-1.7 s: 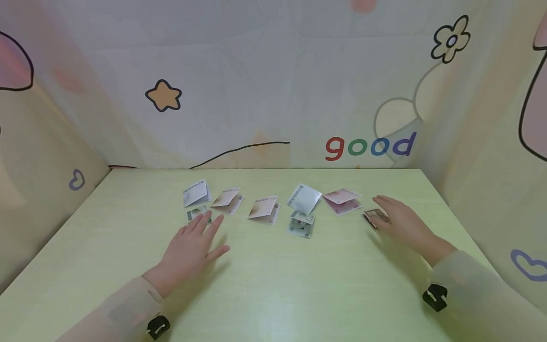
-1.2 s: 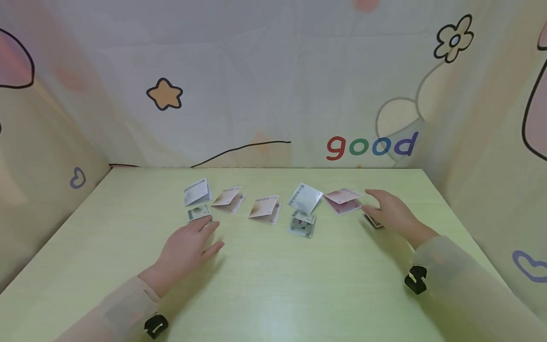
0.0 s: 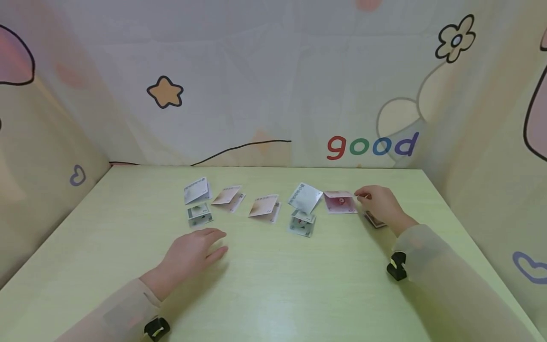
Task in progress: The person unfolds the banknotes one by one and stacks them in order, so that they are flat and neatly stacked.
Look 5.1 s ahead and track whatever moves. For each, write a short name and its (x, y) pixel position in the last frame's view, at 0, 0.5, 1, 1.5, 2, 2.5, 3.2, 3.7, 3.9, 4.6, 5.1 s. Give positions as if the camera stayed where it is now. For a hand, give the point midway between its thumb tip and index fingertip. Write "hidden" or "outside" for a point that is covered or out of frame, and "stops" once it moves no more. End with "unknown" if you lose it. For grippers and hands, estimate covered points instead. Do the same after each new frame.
pink 100 banknote: (340, 200) (344, 198) (350, 203) (344, 227) (333, 250) (318, 268) (311, 283) (304, 265) (303, 261) (308, 265) (306, 271)
left hand: (232, 237) (240, 234) (249, 234) (262, 236) (278, 237) (286, 233) (292, 246) (281, 242) (276, 241) (278, 249) (279, 255)
right hand: (354, 195) (362, 181) (364, 177) (349, 193) (331, 211) (311, 227) (299, 239) (324, 246) (329, 246) (338, 248) (335, 252)

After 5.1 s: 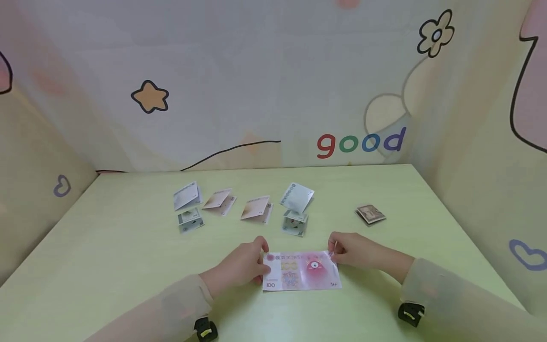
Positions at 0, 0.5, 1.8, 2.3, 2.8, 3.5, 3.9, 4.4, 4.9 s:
left hand: (273, 256) (269, 267) unknown
right hand: (329, 250) (327, 259) (311, 275) stops

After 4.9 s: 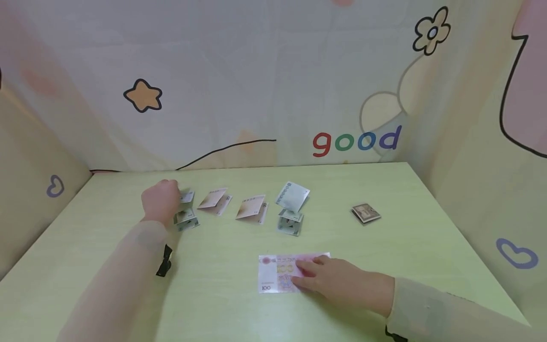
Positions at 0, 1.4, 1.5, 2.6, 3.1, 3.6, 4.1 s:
green 50 banknote: (184, 196) (204, 199) (216, 206) (274, 232) (278, 233) (282, 244) (291, 261)
left hand: (183, 193) (183, 189) (194, 194) (249, 216) (255, 220) (256, 228) (266, 253)
right hand: (303, 277) (302, 275) (301, 268) (291, 242) (296, 240) (303, 243) (310, 258)

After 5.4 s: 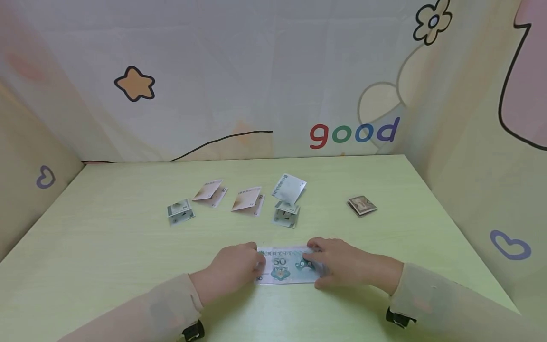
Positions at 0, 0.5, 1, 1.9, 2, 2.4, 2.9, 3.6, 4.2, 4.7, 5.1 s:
green 50 banknote: (290, 188) (290, 188) (290, 188) (290, 188) (290, 188) (290, 188) (290, 186) (307, 179) (310, 182) (296, 199) (305, 197)
left hand: (264, 261) (269, 262) (290, 279) (291, 283) (290, 283) unknown
right hand: (309, 263) (309, 261) (311, 261) (314, 184) (314, 180) (309, 178) (306, 177) (324, 171) (327, 174) (314, 192) (294, 215)

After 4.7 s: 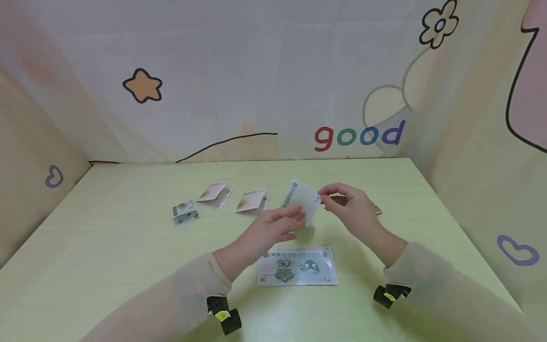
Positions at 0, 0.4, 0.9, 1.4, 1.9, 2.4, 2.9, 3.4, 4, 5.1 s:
green 50 banknote: (302, 200) (311, 198) (316, 211) (307, 220) (298, 250) (295, 264) stops
left hand: (302, 210) (295, 206) (289, 216) (280, 219) (269, 236) (268, 258) (270, 262) (271, 262) (277, 274) (273, 273)
right hand: (319, 194) (299, 216) (303, 218) (334, 206) (325, 233) (319, 249) (318, 252) (321, 253) (317, 258) (301, 284)

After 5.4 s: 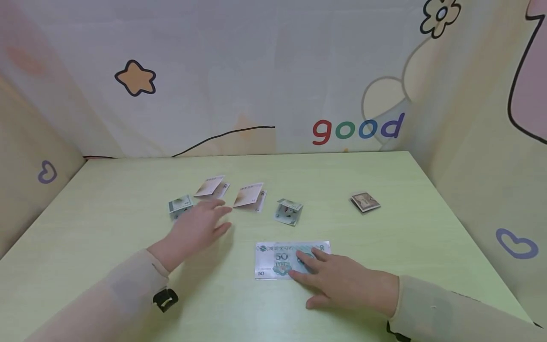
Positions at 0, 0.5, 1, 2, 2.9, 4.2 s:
light brown 20 banknote: (212, 188) (214, 188) (215, 191) (219, 184) (274, 217) (291, 246)
left hand: (238, 216) (221, 190) (214, 184) (198, 181) (245, 210) (260, 232)

